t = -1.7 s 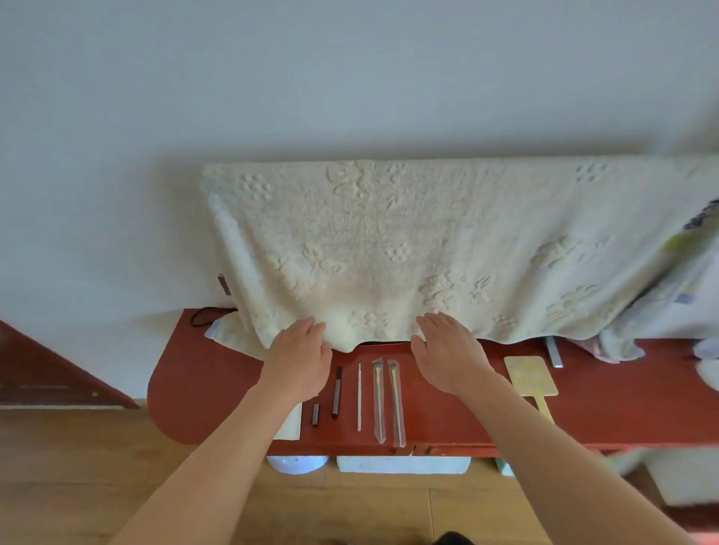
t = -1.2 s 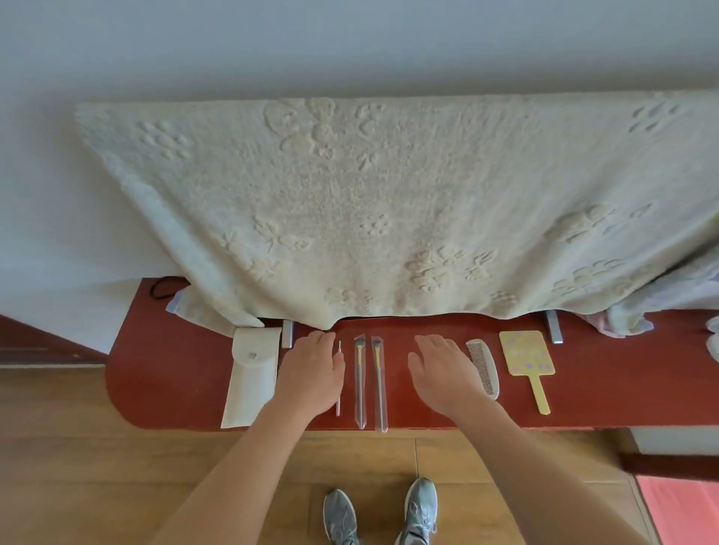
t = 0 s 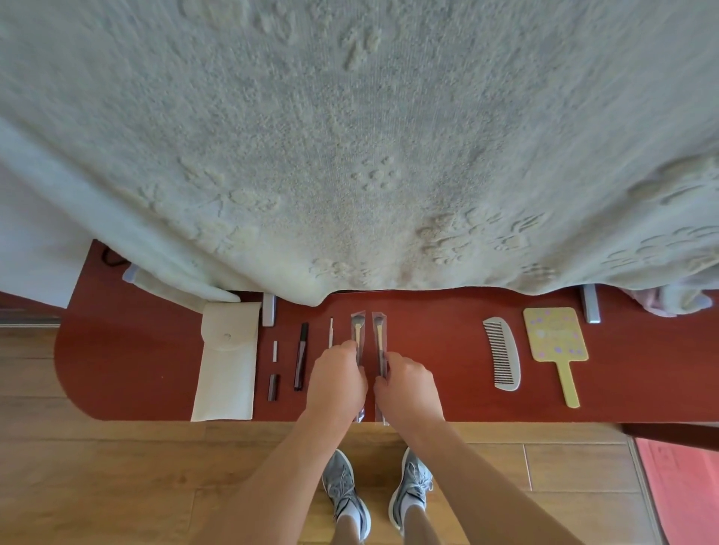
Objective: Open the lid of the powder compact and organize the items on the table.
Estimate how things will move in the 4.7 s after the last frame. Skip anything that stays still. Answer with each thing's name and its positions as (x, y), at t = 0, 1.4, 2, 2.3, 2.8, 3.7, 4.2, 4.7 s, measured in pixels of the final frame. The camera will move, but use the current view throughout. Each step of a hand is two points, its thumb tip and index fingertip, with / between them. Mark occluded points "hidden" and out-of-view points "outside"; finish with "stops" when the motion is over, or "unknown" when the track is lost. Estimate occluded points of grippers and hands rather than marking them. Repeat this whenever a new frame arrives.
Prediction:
makeup brush in clear sleeve: (358, 364) (386, 364) (388, 365) (389, 364) (377, 346) stops
makeup brush in clear sleeve: (381, 365) (410, 364) (411, 364) (411, 364) (404, 355) stops
thin white makeup stick: (330, 333) (330, 333) (330, 333) (330, 333) (330, 333) (282, 356) (330, 359) (354, 363)
dark cosmetic pencil: (301, 356) (301, 356) (301, 356) (301, 356) (301, 356) (306, 348) (332, 350) (348, 352)
left hand: (357, 360)/(358, 348) (389, 359)/(383, 341) (392, 358)/(386, 338) (392, 357)/(386, 336) (316, 346)/(306, 327) (310, 353)/(304, 335) (336, 354)/(327, 333) (353, 359)/(344, 337)
right hand: (381, 367)/(377, 359) (408, 364)/(404, 356) (408, 364)/(403, 356) (411, 365)/(408, 349) (366, 362)/(370, 338) (332, 370)/(332, 356) (358, 370)/(357, 362) (371, 371)/(367, 363)

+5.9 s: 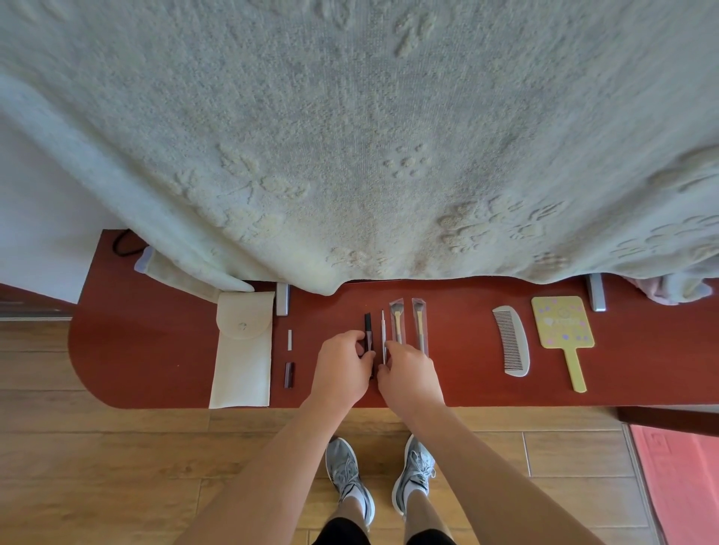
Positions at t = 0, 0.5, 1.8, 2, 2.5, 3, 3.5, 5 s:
thin white makeup stick: (383, 348) (383, 348) (379, 371) stops
small white cap: (290, 339) (290, 339) (290, 339) (290, 339) (290, 339) (290, 339) (289, 337) (359, 327)
short dark pencil cap: (289, 374) (289, 374) (289, 374) (289, 374) (289, 374) (287, 374) (282, 373) (355, 369)
left hand: (374, 346)/(366, 325) (374, 346)/(366, 325) (311, 358)/(306, 332) (290, 363)/(288, 338) (291, 377)/(292, 343) (291, 380)/(294, 348) (287, 379)/(287, 348) (361, 371)/(359, 341)
right hand: (386, 358)/(382, 352) (385, 357)/(382, 353) (356, 348)/(362, 327) (331, 346)/(338, 317) (297, 342)/(298, 312) (288, 344)/(287, 313) (285, 344)/(288, 324) (356, 338)/(358, 317)

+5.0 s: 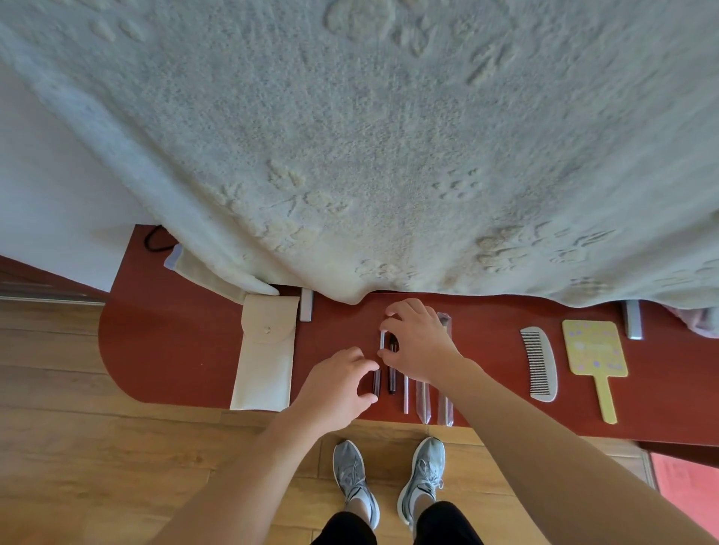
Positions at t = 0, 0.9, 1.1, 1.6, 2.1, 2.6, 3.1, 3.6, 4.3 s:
left hand: (382, 385)/(382, 354) (383, 387)/(383, 355) (383, 387)/(383, 355) (383, 385)/(383, 354) (380, 385)/(379, 351) (359, 369)/(352, 337) (309, 361)/(279, 340) (299, 370)/(263, 345) (298, 374)/(263, 344)
right hand: (379, 350)/(381, 329) (380, 350)/(380, 328) (379, 350)/(381, 327) (379, 349)/(380, 326) (377, 349)/(379, 321) (384, 349)/(384, 311) (417, 365)/(423, 322) (453, 385)/(465, 337) (456, 389)/(465, 341)

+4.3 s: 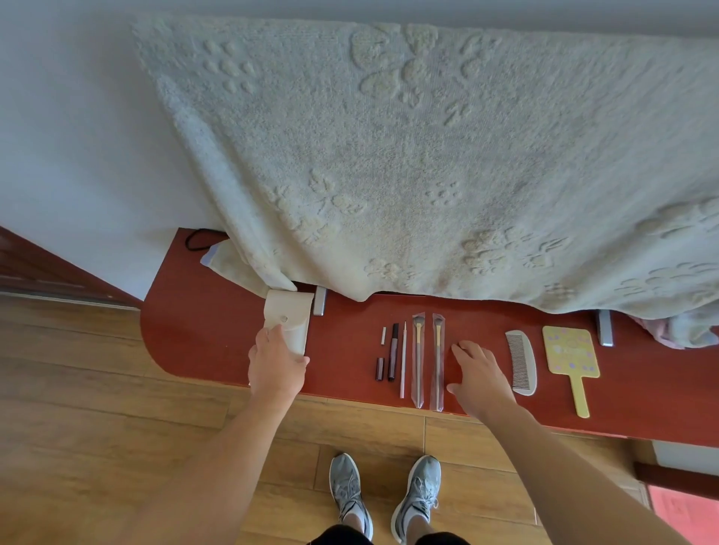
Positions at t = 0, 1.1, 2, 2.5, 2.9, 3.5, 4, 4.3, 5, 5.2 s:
cream snap pouch: (285, 327) (324, 335) (356, 332) (357, 334) (357, 336) (356, 337) stops
left hand: (309, 359)/(280, 331) (334, 362)/(312, 331) (365, 355)/(344, 326) (372, 350)/(344, 327) (373, 349)/(344, 327) (366, 350)/(345, 329) (366, 351)/(345, 328) (366, 350)/(345, 332) (357, 349)/(346, 331) (355, 350)/(345, 331)

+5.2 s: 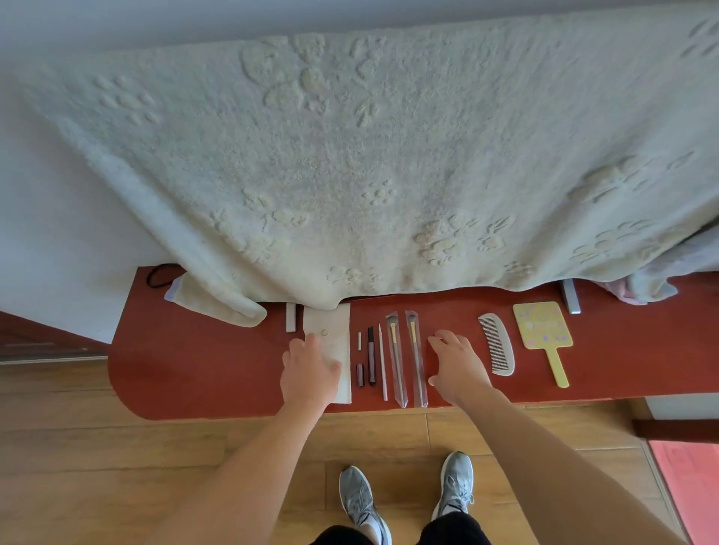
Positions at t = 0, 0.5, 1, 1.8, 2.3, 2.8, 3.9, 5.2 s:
white comb: (498, 344) (498, 344) (498, 344) (497, 339) (493, 337) (481, 340) (438, 344) (433, 343)
yellow hand mirror: (544, 331) (544, 331) (544, 331) (549, 329) (545, 326) (546, 327) (491, 331) (482, 330)
left hand: (332, 360)/(320, 343) (371, 345)/(353, 320) (484, 354)/(462, 320) (528, 360)/(498, 323) (518, 355)/(498, 324) (506, 362)/(485, 324) (457, 365)/(440, 331) (453, 361)/(438, 330)
right hand: (431, 372)/(431, 331) (449, 350)/(455, 311) (543, 354)/(552, 328) (553, 358)/(559, 331) (560, 357)/(551, 332) (559, 359)/(549, 331) (503, 361)/(496, 332) (489, 358)/(486, 332)

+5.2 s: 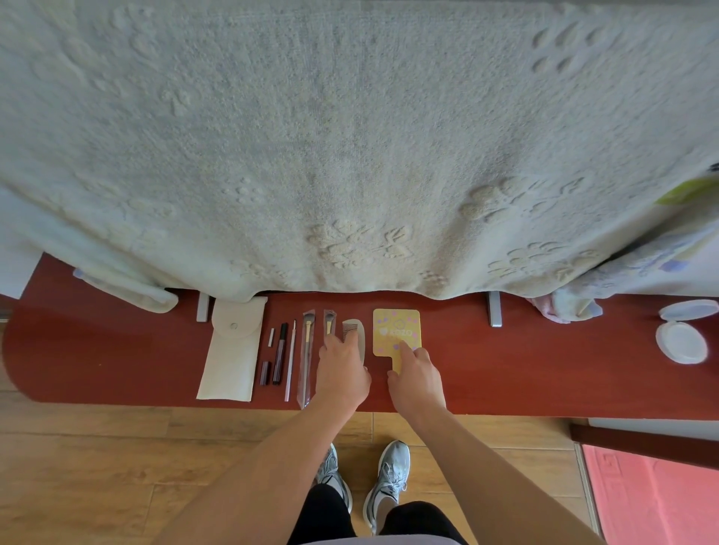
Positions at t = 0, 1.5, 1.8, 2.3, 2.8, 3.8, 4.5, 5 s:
left hand: (362, 366)/(353, 333) (366, 364)/(351, 331) (368, 359)/(350, 326) (364, 342)/(345, 317) (355, 329)/(343, 297) (386, 348)/(380, 318) (648, 484)/(623, 420) outside
right hand: (396, 367)/(400, 339) (392, 369)/(399, 336) (394, 364)/(406, 336) (403, 350)/(415, 322) (417, 334)/(429, 303) (469, 388)/(484, 356) outside outside

